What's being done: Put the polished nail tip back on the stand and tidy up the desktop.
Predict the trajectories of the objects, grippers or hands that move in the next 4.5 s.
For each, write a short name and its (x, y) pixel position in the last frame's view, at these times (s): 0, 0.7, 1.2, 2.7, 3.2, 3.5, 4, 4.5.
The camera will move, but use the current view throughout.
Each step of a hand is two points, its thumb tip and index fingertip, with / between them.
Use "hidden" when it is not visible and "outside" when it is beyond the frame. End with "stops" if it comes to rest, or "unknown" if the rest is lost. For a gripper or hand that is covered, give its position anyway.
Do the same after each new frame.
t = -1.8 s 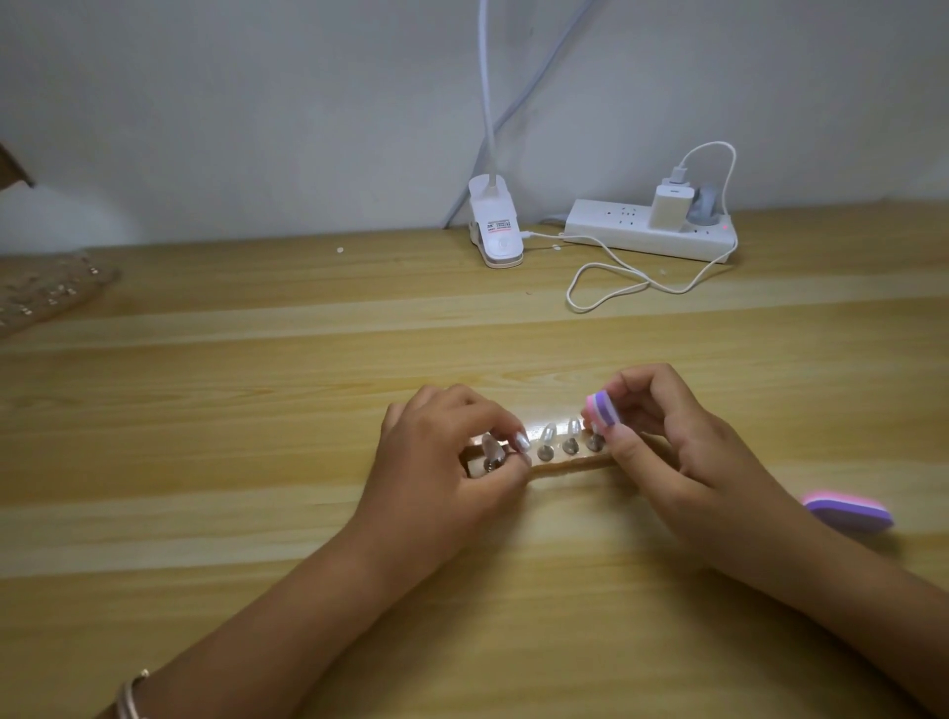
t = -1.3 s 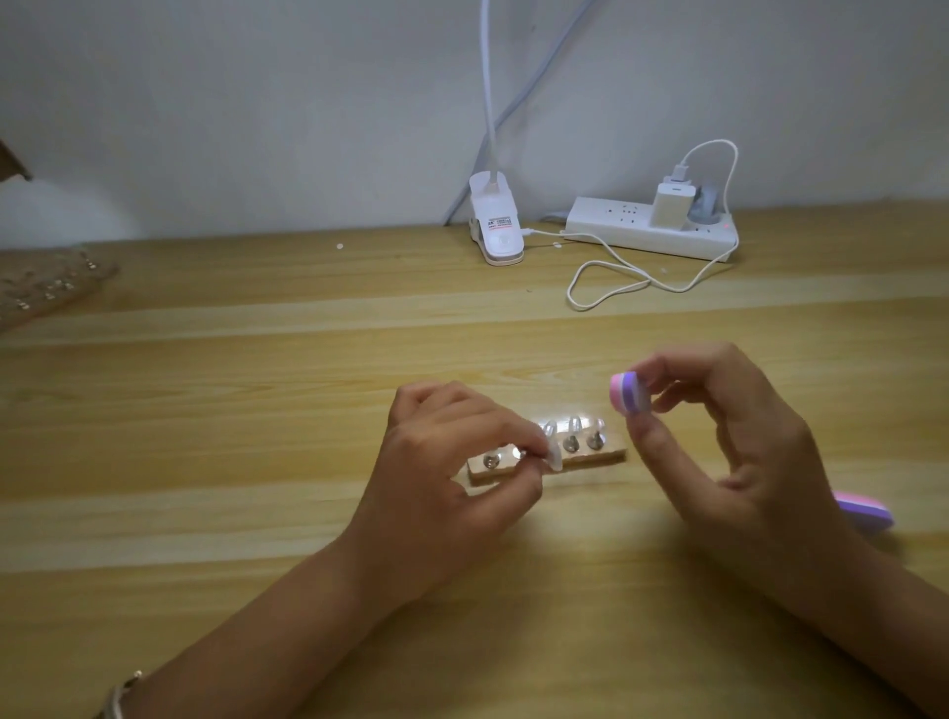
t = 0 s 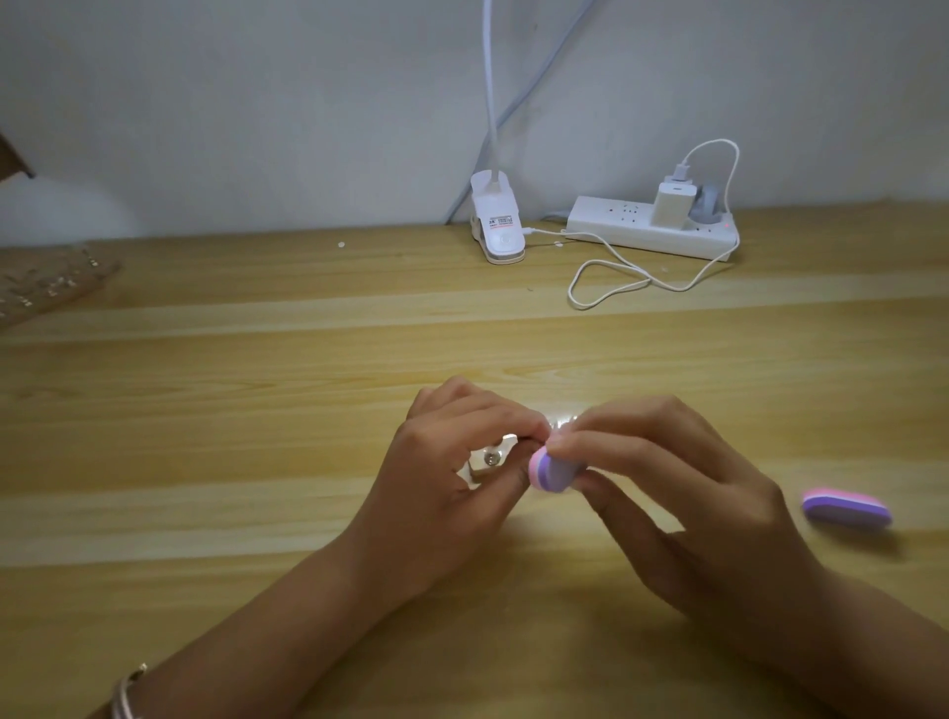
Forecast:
pink and purple nail buffer: (553, 470) (592, 437) (584, 442) (627, 457) (609, 459) (617, 453) (599, 460) (581, 470)
clear nail tip on metal peg: hidden (560, 441) (554, 455) (565, 456) (569, 468) (569, 487) (558, 471) (557, 475)
left hand: (542, 444)/(552, 436) (549, 437)/(561, 443) (549, 444)/(556, 445) (557, 455)/(568, 461) (564, 482)/(568, 476) (563, 498)/(561, 499) (548, 480)/(556, 480) (557, 481)/(561, 474)
right hand: (590, 459)/(563, 438) (621, 443)/(602, 409) (613, 447)/(588, 418) (628, 468)/(613, 437) (612, 474)/(605, 441) (629, 466)/(603, 444) (621, 466)/(590, 434) (581, 482)/(572, 439)

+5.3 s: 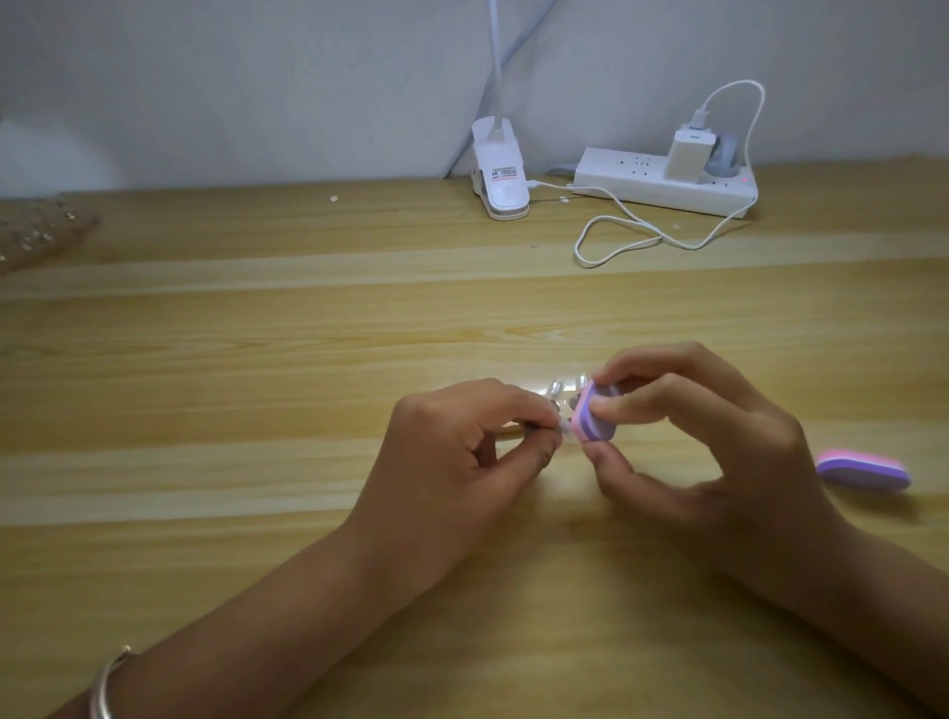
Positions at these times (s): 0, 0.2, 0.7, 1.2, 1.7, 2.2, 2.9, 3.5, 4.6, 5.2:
pink and purple nail buffer: (595, 412) (584, 425) (582, 439) (577, 439) (588, 428) (596, 411) (589, 411) (592, 408) (604, 407) (588, 431)
clear nail tip on metal peg: (565, 427) hidden hidden hidden (564, 422) (562, 414) (553, 409) (559, 409) (567, 410) (563, 424)
left hand: (547, 434)/(556, 431) (549, 442)/(567, 428) (552, 441)/(574, 426) (555, 436)/(576, 419) (557, 432)/(574, 424) (555, 429)/(568, 429) (545, 422)/(554, 425) (556, 423)/(568, 428) (556, 418)/(577, 423) (555, 429)/(583, 443)
right hand: (592, 433)/(606, 420) (586, 442)/(594, 436) (587, 451)/(591, 442) (583, 447)/(589, 439) (586, 443)/(598, 434) (591, 432)/(602, 423) (592, 429)/(596, 424) (589, 431)/(602, 426) (607, 422)/(611, 405) (591, 436)/(589, 422)

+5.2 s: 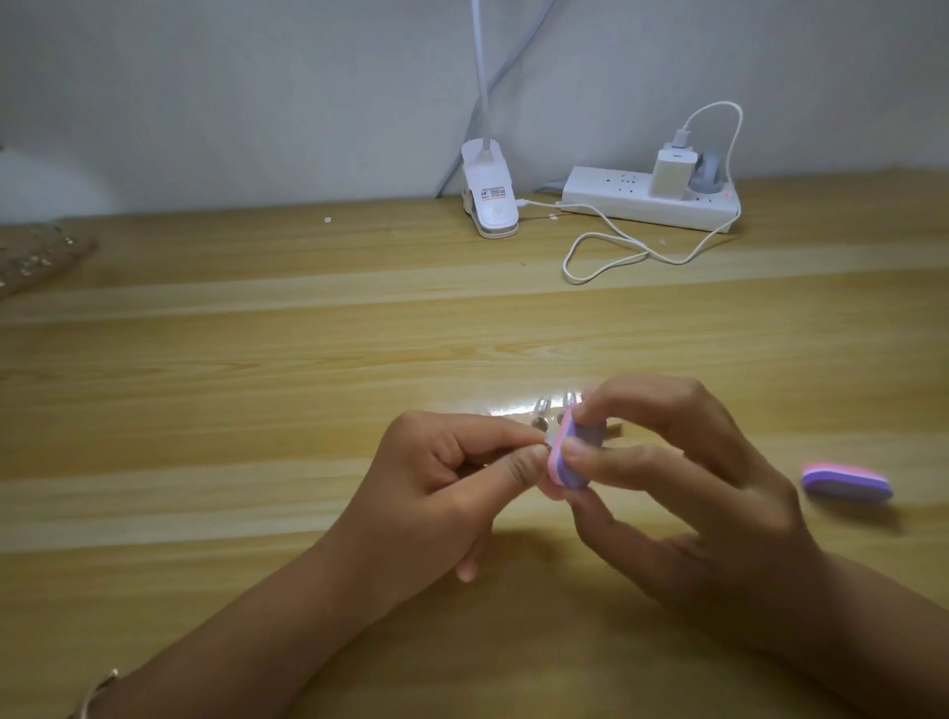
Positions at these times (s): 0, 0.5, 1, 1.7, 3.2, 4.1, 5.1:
pink and purple nail buffer: (574, 448) (579, 458) (588, 446) (573, 458) (602, 409) (590, 435) (590, 412)
clear nail tip on metal peg: (549, 442) (551, 445) (552, 450) (548, 448) (554, 447) (562, 458) (555, 437)
left hand: (541, 447)/(568, 460) (538, 449)/(571, 477) (538, 446)/(560, 489) (533, 442)/(549, 489) (534, 439)/(549, 488) (559, 463)/(574, 468) (547, 451)/(560, 438)
right hand: (576, 452)/(575, 439) (579, 461)/(579, 449) (589, 452)/(585, 442) (577, 463)/(577, 460) (601, 427)/(614, 420) (589, 451)/(586, 435) (586, 433)/(592, 424)

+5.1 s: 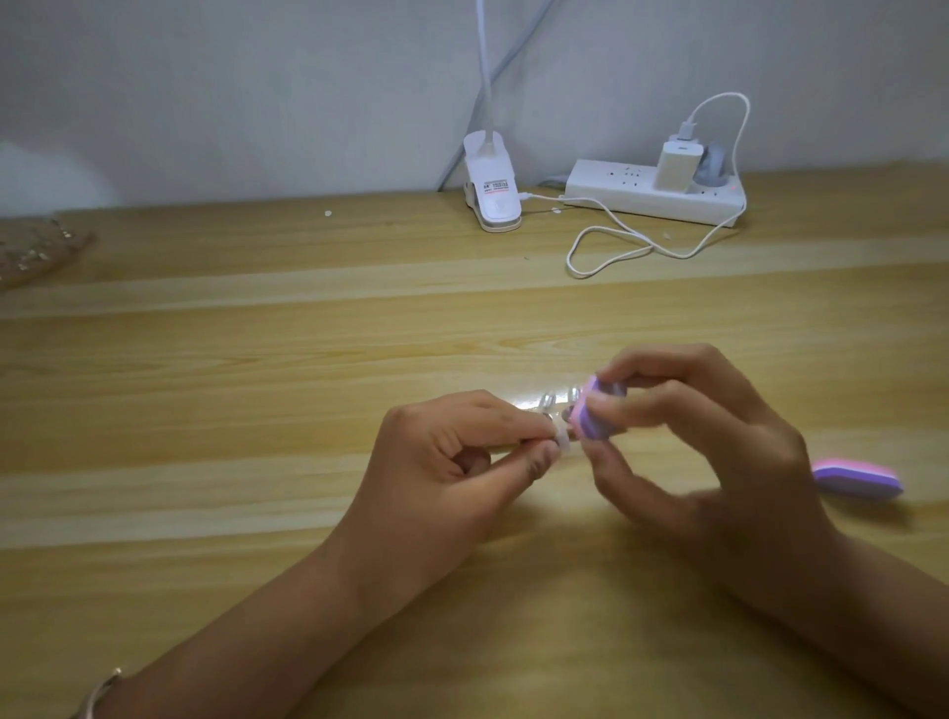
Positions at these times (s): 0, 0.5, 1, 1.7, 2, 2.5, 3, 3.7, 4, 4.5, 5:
pink and purple nail buffer: (596, 408) (587, 421) (589, 420) (593, 412) (573, 446) (575, 451) (583, 448) (597, 420) (575, 466) (586, 464) (612, 408)
clear nail tip on metal peg: (560, 433) (559, 434) (560, 429) (550, 415) (552, 416) (558, 421) (562, 428) (558, 441) (554, 438) (560, 451) (562, 450)
left hand: (552, 447)/(565, 435) (549, 445)/(570, 433) (553, 443)/(571, 429) (550, 429)/(563, 441) (550, 428)/(571, 429) (553, 430)/(574, 434) (554, 434)/(576, 448) (541, 431)/(553, 488) (544, 433)/(552, 491) (548, 444)/(554, 501) (551, 436)/(552, 490)
right hand: (592, 429)/(597, 420) (586, 443)/(587, 433) (583, 436)/(591, 425) (585, 435)/(594, 422) (577, 452)/(576, 439) (578, 457)/(585, 440) (581, 454)/(592, 436) (590, 440)/(588, 424) (574, 460)/(582, 439) (584, 466)/(596, 444) (610, 427)/(613, 410)

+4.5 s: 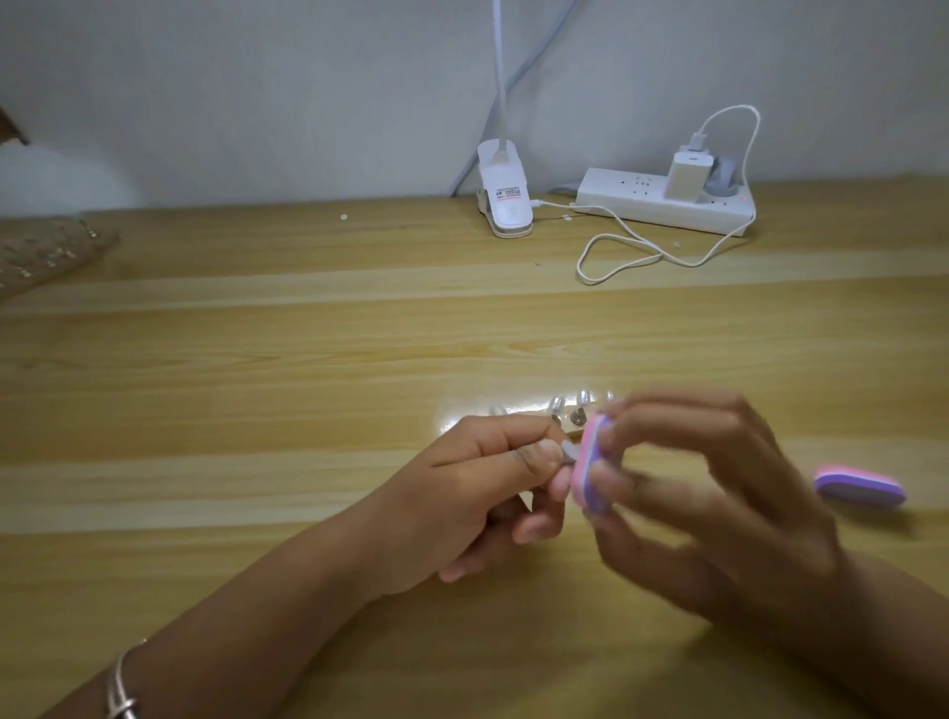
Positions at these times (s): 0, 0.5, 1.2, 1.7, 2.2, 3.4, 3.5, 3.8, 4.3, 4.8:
pink and purple nail buffer: (595, 464) (621, 411) (575, 462) (581, 462) (604, 422) (599, 420) (600, 420) (606, 414) stops
clear nail tip on metal peg: (569, 451) (572, 449) hidden hidden (487, 359) (527, 406) (527, 407) (528, 406) (523, 421) (523, 421)
clear nail tip on metal peg: (556, 406) (556, 406) (556, 406) (556, 406) (556, 406) (556, 406) (556, 406) (556, 406) (556, 406) (561, 426)
left hand: (558, 444)/(564, 499) (561, 436)/(561, 488) (572, 451)/(587, 435) (563, 452)/(585, 440) (485, 368)/(490, 363) (538, 428)/(537, 409) (536, 428)/(535, 412) (540, 425)/(538, 413) (564, 420)/(556, 393) (562, 426)/(561, 424)
right hand: (592, 466)/(605, 445) (619, 428)/(621, 413) (579, 461)/(576, 448) (583, 458)/(585, 444) (607, 432)/(604, 413) (599, 432)/(596, 412) (601, 430)/(598, 409) stops

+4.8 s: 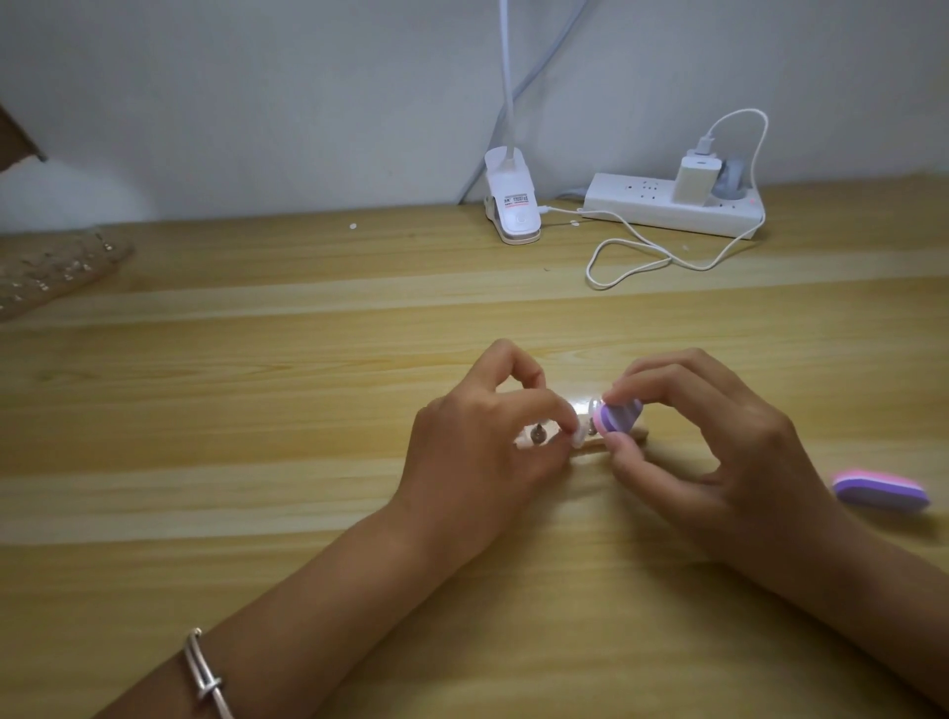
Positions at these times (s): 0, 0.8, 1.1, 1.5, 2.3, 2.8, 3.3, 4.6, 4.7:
pink and purple nail buffer: (617, 417) (616, 437) (608, 446) (608, 444) (605, 454) (593, 469) (597, 460) (611, 436) (586, 476)
left hand: (577, 433)/(576, 431) (572, 445)/(589, 444) (570, 443)/(586, 446) (570, 448)/(587, 451) (571, 453)/(587, 457) (567, 451)/(589, 453) (565, 442)/(582, 440) stops
right hand: (620, 436)/(613, 410) (619, 453)/(616, 432) (607, 458)/(604, 444) (609, 452)/(606, 438) (606, 461)/(604, 450) (597, 469)/(595, 458) (602, 465)/(597, 454) (611, 447)/(610, 437) (589, 476)/(588, 463)

